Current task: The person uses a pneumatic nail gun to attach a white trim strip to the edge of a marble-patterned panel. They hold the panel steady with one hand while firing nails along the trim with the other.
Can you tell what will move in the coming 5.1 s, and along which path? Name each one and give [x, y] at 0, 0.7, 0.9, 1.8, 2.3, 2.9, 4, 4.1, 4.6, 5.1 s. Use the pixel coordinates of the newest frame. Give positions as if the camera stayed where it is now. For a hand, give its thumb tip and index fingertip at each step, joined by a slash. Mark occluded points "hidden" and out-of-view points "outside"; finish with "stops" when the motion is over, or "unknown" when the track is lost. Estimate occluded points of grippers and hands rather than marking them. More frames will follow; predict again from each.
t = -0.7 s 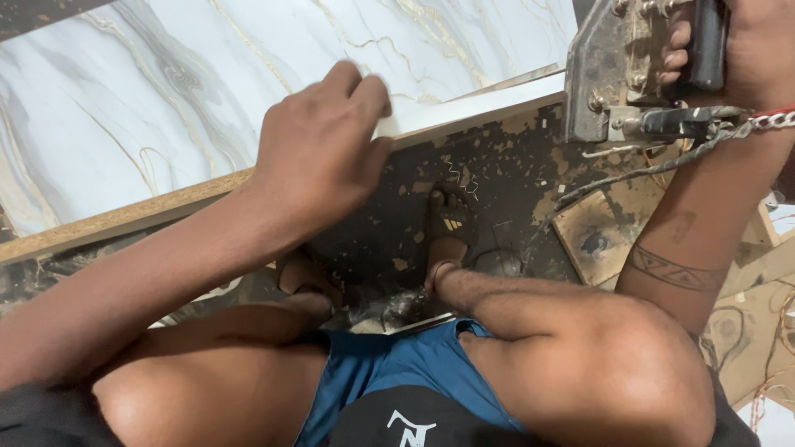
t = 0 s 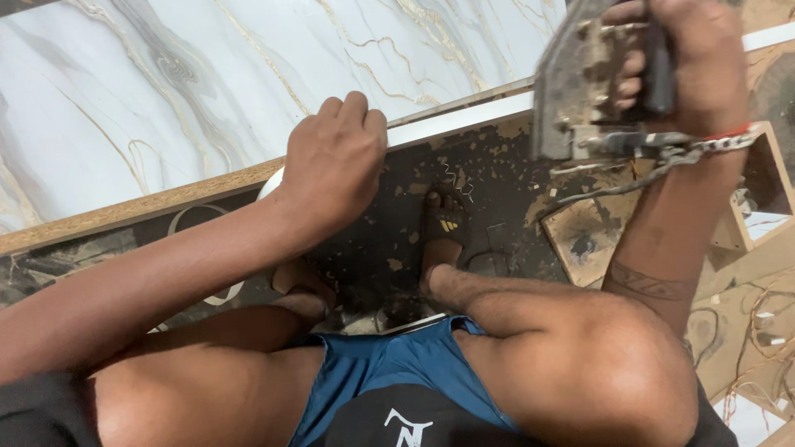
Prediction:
metal clothes iron with black handle: [599, 82] [429, 117] [430, 112] [433, 114] [498, 94] [651, 70] [529, 97] [484, 104] [416, 121] [589, 83]
white edge trim strip: [422, 129] [373, 143] [374, 139] [377, 135] [407, 132] [446, 115] [406, 133] [400, 135] [363, 142] [400, 136]
left hand: [354, 148]/[358, 146] [342, 160]/[341, 162] [348, 147]/[344, 155] [350, 146]/[348, 147] [365, 150]/[351, 141] [409, 118]/[392, 105] [351, 152]/[340, 154] [358, 152]/[343, 150] [337, 154]/[331, 158] [336, 155]/[327, 157]
right hand: outside/[618, 31] [435, 48]/[409, 77] [436, 42]/[408, 72] [437, 42]/[412, 70] [526, 17]/[491, 42] [697, 2]/[658, 27] [563, 16]/[528, 43] [509, 33]/[478, 60] [416, 60]/[394, 84] outside/[600, 27]

